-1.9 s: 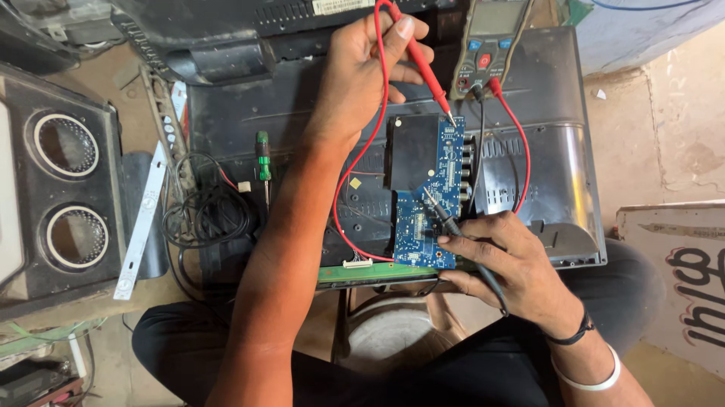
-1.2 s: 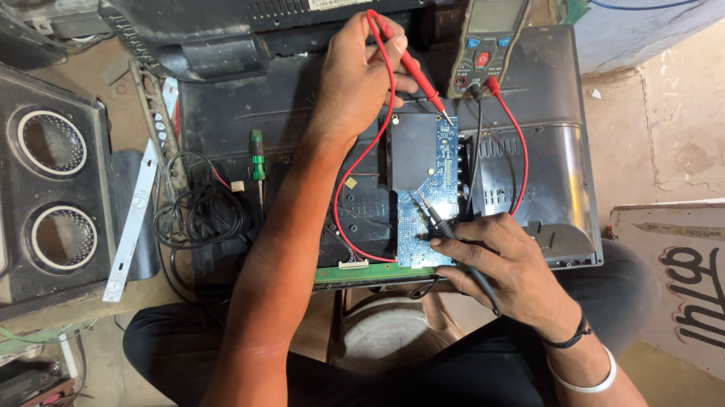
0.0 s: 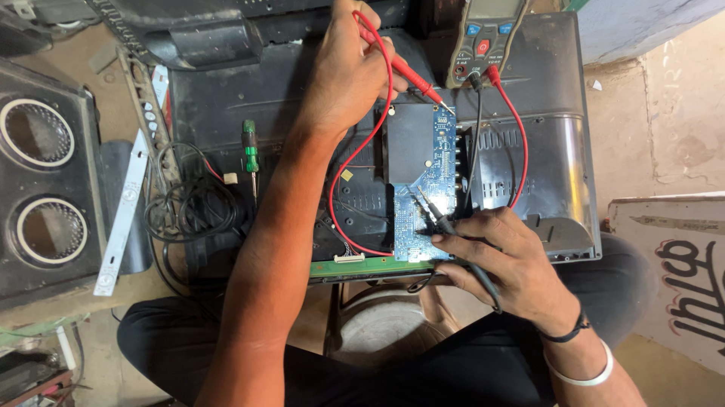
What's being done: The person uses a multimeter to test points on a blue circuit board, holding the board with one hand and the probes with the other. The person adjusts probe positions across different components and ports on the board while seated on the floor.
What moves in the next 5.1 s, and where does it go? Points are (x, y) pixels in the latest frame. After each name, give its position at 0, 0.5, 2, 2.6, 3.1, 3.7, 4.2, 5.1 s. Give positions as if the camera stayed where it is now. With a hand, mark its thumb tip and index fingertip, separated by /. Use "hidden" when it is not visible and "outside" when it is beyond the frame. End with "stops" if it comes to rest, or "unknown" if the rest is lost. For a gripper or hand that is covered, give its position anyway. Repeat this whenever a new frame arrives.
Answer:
red multimeter probe: (407, 71) (398, 68) (408, 70) (402, 63) (404, 62) (406, 67) (423, 69) (406, 57)
black multimeter probe: (460, 248) hidden hidden (333, 353) (465, 333) (531, 230) (487, 240) (479, 242)
left hand: (385, 39)/(373, 16) (377, 40)/(368, 21) (411, 56)/outside (399, 41)/outside (403, 41)/outside (407, 47)/outside (402, 53)/(391, 23) (405, 59)/(408, 49)
right hand: (439, 275)/(441, 241) (384, 403)/(354, 393) (360, 396)/(343, 363) (340, 392)/(339, 370) (427, 344)/(410, 324) (507, 220)/(528, 221) (459, 237)/(482, 230) (455, 234)/(475, 228)

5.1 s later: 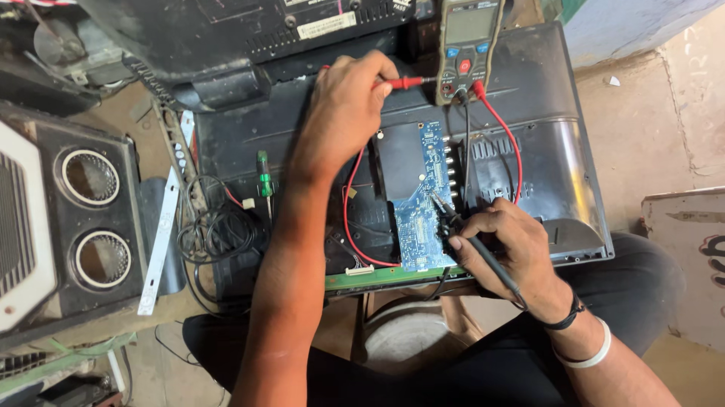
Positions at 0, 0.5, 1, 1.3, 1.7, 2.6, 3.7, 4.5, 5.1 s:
red multimeter probe: (391, 84) (399, 103) (389, 111) stops
black multimeter probe: (477, 245) (477, 244) (477, 243) (476, 243) (478, 244) (473, 242) (474, 240) (487, 218) (469, 240)
left hand: (391, 85)/(392, 76) (395, 102)/(400, 103) (394, 108)/(388, 107) (393, 110)/(390, 109) (393, 111)/(390, 109) (397, 103)/(394, 112) (415, 117)/(394, 112) stops
right hand: (454, 240)/(471, 232) (453, 238)/(469, 231) (453, 238)/(470, 231) (454, 239)/(471, 230) (453, 238)/(471, 230) (452, 235)/(469, 229) (452, 236)/(469, 228) (474, 247)/(489, 208) (450, 235)/(460, 213)

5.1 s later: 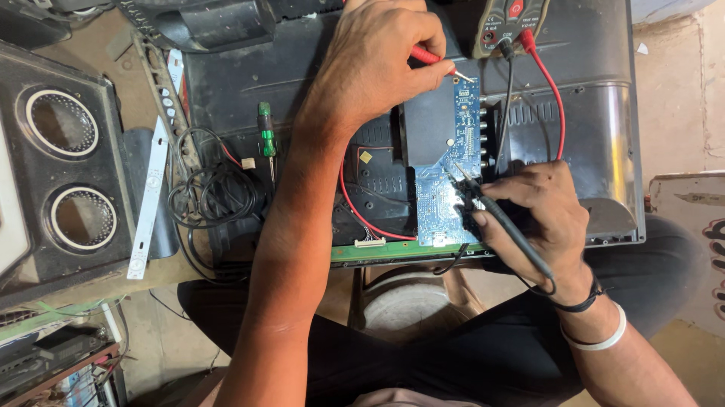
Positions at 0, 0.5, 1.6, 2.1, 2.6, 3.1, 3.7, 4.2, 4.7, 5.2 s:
black multimeter probe: (502, 219) (506, 224) (435, 291) (433, 290) (432, 290) (429, 285) (465, 295) (492, 290) (524, 284) (563, 277)
left hand: (453, 72)/(429, 58) (451, 71)/(427, 61) (438, 65)/(412, 57) (445, 72)/(408, 63) (439, 73)/(409, 64) (440, 70)/(414, 64) (446, 72)/(425, 63) (446, 66)/(430, 53) (446, 69)/(426, 58) (444, 70)/(424, 61)
right hand: (479, 212)/(494, 188) (473, 215)/(477, 196) (411, 270)/(399, 264) (410, 273)/(398, 260) (409, 277)/(400, 261) (412, 277)/(400, 259) (433, 275)/(437, 262) outside outside (529, 285)/(513, 268)

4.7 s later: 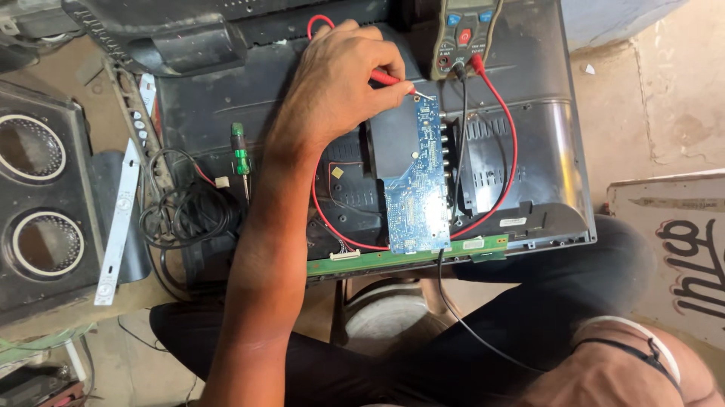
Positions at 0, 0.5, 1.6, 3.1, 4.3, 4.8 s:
black multimeter probe: (490, 289) (523, 280) (468, 267) (455, 248) (523, 237) (488, 225)
left hand: (411, 92)/(391, 82) (408, 93)/(389, 85) (404, 95)/(380, 86) (396, 83)/(372, 78) stops
right hand: outside (493, 290)/(479, 275) (429, 250)/(444, 245) (425, 265)/(435, 227) (503, 217)/(498, 200) (464, 214)/(483, 207)

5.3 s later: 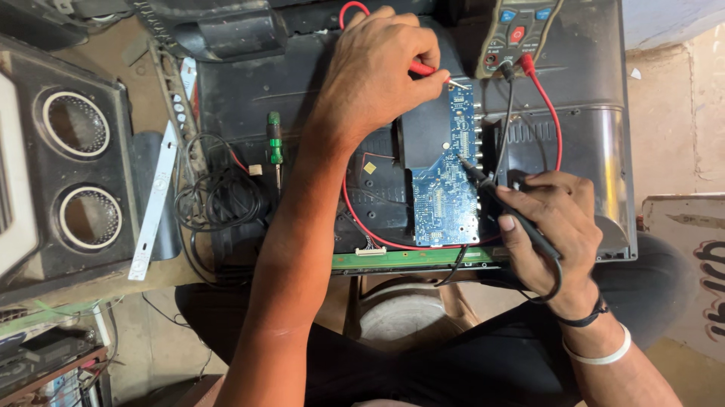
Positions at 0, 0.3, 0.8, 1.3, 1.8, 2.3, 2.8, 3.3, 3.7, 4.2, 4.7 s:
black multimeter probe: (512, 211) (512, 208) (515, 203) (507, 196) (504, 192) (515, 196) (512, 196) (510, 195) stops
right hand: (501, 214)/(504, 190) (504, 209)/(505, 187) (497, 206)/(505, 184) (496, 206)/(495, 179) stops

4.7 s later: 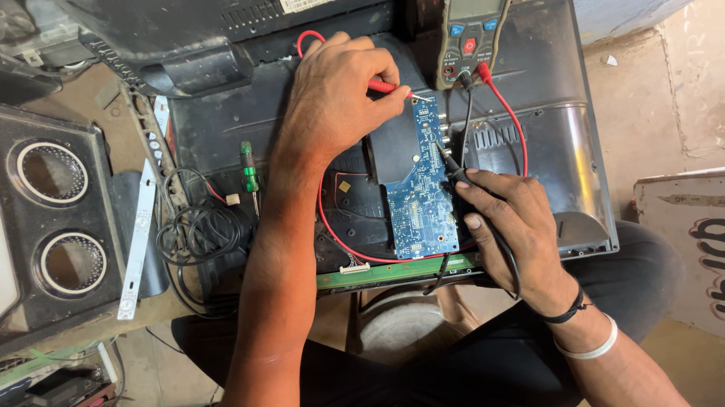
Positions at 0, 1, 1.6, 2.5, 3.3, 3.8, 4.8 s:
right hand: (467, 212)/(464, 184) (469, 213)/(464, 187) (470, 214)/(463, 186) (469, 213)/(461, 185) (464, 212)/(459, 186) (464, 214)/(457, 186) (458, 219)/(445, 192)

